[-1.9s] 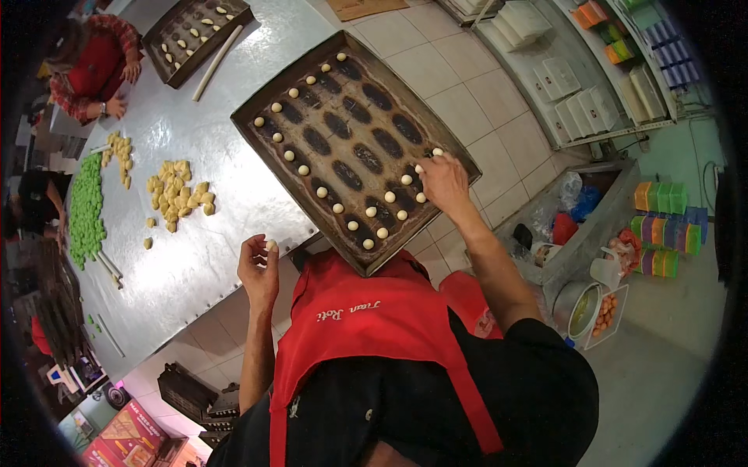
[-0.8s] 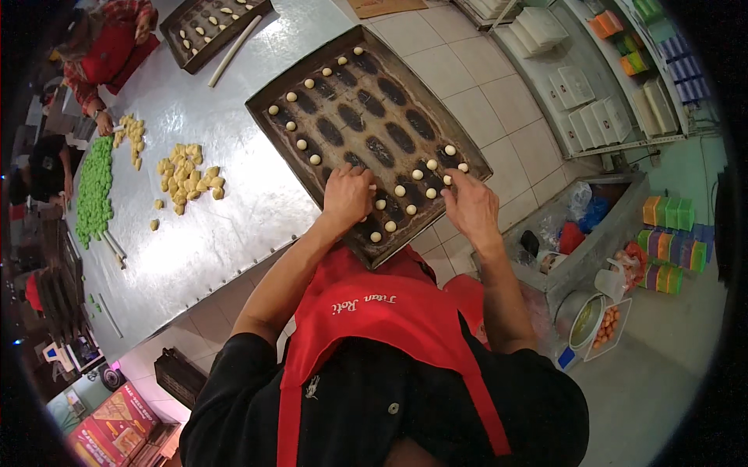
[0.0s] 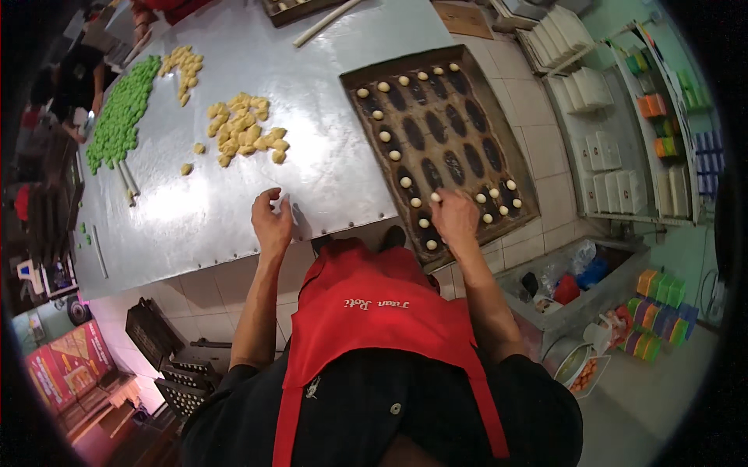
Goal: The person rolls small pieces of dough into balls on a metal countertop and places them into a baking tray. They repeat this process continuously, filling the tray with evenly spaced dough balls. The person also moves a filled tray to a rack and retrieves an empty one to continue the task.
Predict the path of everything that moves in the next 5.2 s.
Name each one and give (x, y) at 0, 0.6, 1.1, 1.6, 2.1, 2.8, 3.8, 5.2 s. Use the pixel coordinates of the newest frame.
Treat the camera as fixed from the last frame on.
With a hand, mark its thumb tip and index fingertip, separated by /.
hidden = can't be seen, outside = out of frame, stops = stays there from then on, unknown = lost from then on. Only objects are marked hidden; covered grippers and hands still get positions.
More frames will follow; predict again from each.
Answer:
pale dough ball: hidden (302, 192) hidden hidden hidden hidden hidden (456, 185)
pale dough ball: hidden hidden (265, 194) hidden hidden hidden hidden (469, 180)
left hand: (285, 199)/(277, 191) (302, 186)/(308, 185) (255, 179)/(268, 197) (257, 222)/(256, 210) (261, 221)/(264, 210) (241, 190)/(240, 182) (238, 192)/(237, 184) (420, 190)/(426, 163)
right hand: (434, 202)/(442, 187) (309, 202)/(311, 180) (264, 198)/(265, 199) (317, 206)/(306, 193) (315, 210)/(307, 203) (299, 181)/(290, 174) (299, 178)/(293, 175) (468, 183)/(470, 174)

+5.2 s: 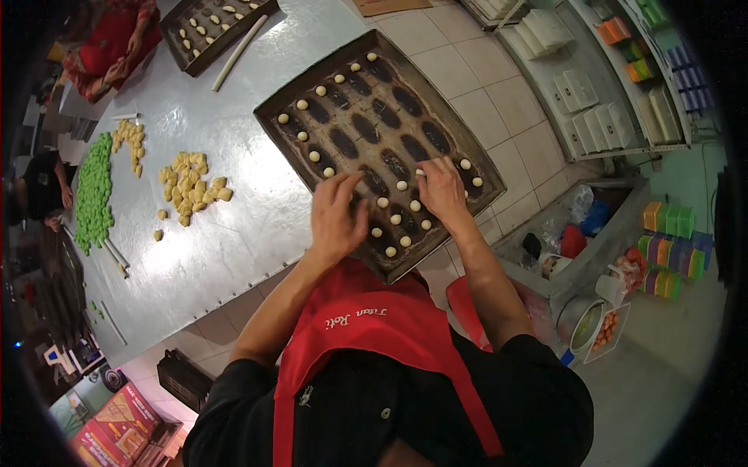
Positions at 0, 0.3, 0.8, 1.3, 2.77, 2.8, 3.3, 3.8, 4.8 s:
pale dough ball: hidden hidden (268, 216) hidden hidden hidden hidden hidden (427, 162)
left hand: (362, 202)/(359, 175) (259, 224)/(247, 216) (269, 214)/(268, 211) (222, 227)/(235, 238) (219, 271)/(217, 262) (228, 278)/(225, 267) (225, 280)/(222, 273) (199, 270)/(197, 269) (429, 162)/(428, 151)
right hand: (421, 175)/(421, 166) (422, 179)/(427, 154) (282, 231)/(274, 210) (232, 243)/(235, 239) (279, 232)/(273, 226) (279, 242)/(273, 236) (277, 246)/(272, 244) (275, 227)/(271, 225) (457, 157)/(456, 137)

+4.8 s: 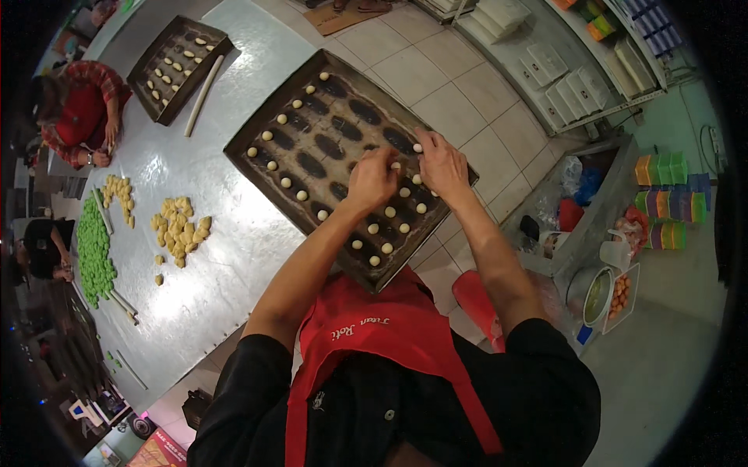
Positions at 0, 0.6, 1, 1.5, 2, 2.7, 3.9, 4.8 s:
pale dough ball: hidden hidden hidden hidden (228, 266) (212, 285) hidden (225, 309)
pale dough ball: hidden hidden hidden hidden hidden (235, 304) hidden (274, 261)
left hand: (397, 165)/(394, 156) (360, 205)/(354, 181) (291, 260)/(283, 245) (223, 262)/(213, 254) (229, 260)/(229, 260) (211, 275)/(217, 284) (209, 307)/(205, 300) (230, 298)/(227, 296)
right hand: (425, 155)/(420, 136) (432, 164)/(434, 155) (436, 163)/(438, 157) (390, 171)/(394, 153) (253, 275)/(248, 263) (234, 308)/(242, 309) (282, 243)/(275, 238) (274, 263)/(272, 255)

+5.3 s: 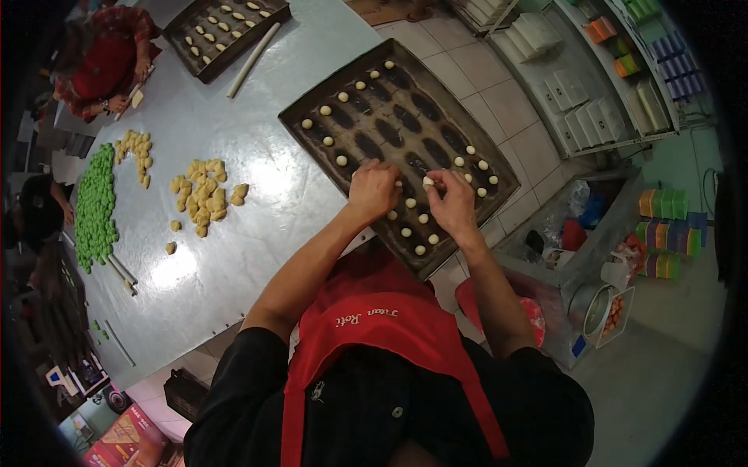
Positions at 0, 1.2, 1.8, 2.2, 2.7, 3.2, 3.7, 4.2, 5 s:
pale dough ball: (428, 181) (415, 168) stops
pale dough ball: (237, 200) (264, 229) hidden hidden hidden hidden hidden (296, 231) (424, 153)
pale dough ball: hidden hidden (250, 251) (330, 229) hidden hidden hidden (386, 182) (442, 146)
left hand: (396, 189)/(398, 175) (263, 221)/(263, 222) (235, 235)/(253, 248) (233, 297)/(226, 285) (236, 291)/(234, 282) (232, 287)/(231, 282) (214, 277)/(211, 277) (299, 233)/(292, 225) (384, 171)/(377, 149)
right hand: (428, 184)/(431, 174) (301, 237)/(294, 216) (247, 260)/(244, 258) (328, 231)/(324, 224) (325, 232)/(316, 227) (316, 233)/(308, 229) (308, 213)/(299, 207) (388, 184)/(386, 170) (442, 148)/(443, 129)

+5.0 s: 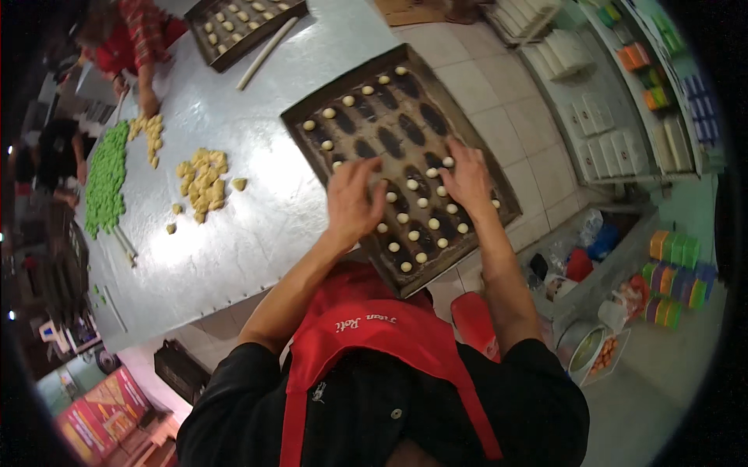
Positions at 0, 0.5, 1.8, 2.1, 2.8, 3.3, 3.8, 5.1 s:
pale dough ball: (240, 183) (267, 189) hidden hidden hidden (228, 280) (256, 266) (375, 174)
pale dough ball: hidden hidden hidden hidden hidden (320, 218) (464, 150) (461, 149)
left hand: (380, 183)/(374, 159) (267, 182)/(265, 184) (211, 244)/(208, 236) (250, 254)/(248, 245) (214, 233)/(212, 231) (230, 278)/(227, 277) (260, 262)/(254, 261) (378, 176)/(378, 160)
right hand: (448, 163)/(451, 143) (323, 208)/(317, 188) (294, 195)/(289, 188) (275, 236)/(267, 231) (273, 207)/(267, 204) (322, 222)/(325, 207) (475, 159)/(468, 135) (435, 207)/(440, 178)

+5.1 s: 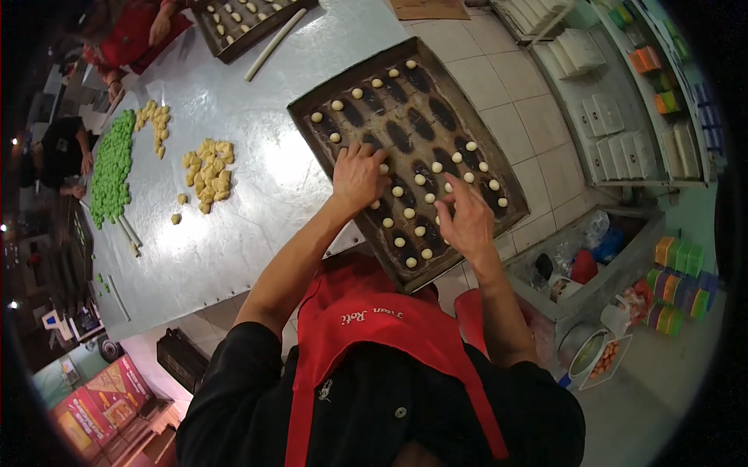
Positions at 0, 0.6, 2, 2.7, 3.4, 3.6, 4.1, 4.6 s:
pale dough ball: hidden (221, 197) hidden hidden (231, 274) (251, 231) (360, 127) (361, 127)
pale dough ball: hidden hidden hidden hidden (296, 222) (372, 157) (396, 168) (420, 180)
left hand: (386, 170)/(386, 154) (230, 191)/(225, 197) (210, 236)/(203, 222) (234, 264)/(233, 254) (230, 270)/(229, 268) (254, 231)/(251, 224) (359, 130)/(359, 121) (287, 168)/(275, 151)
right hand: (442, 203)/(449, 175) (335, 215)/(327, 196) (307, 184)/(299, 175) (297, 230)/(287, 225) (302, 220)/(299, 210) (369, 156)/(374, 145) (383, 158)/(395, 128) (404, 177)/(411, 155)

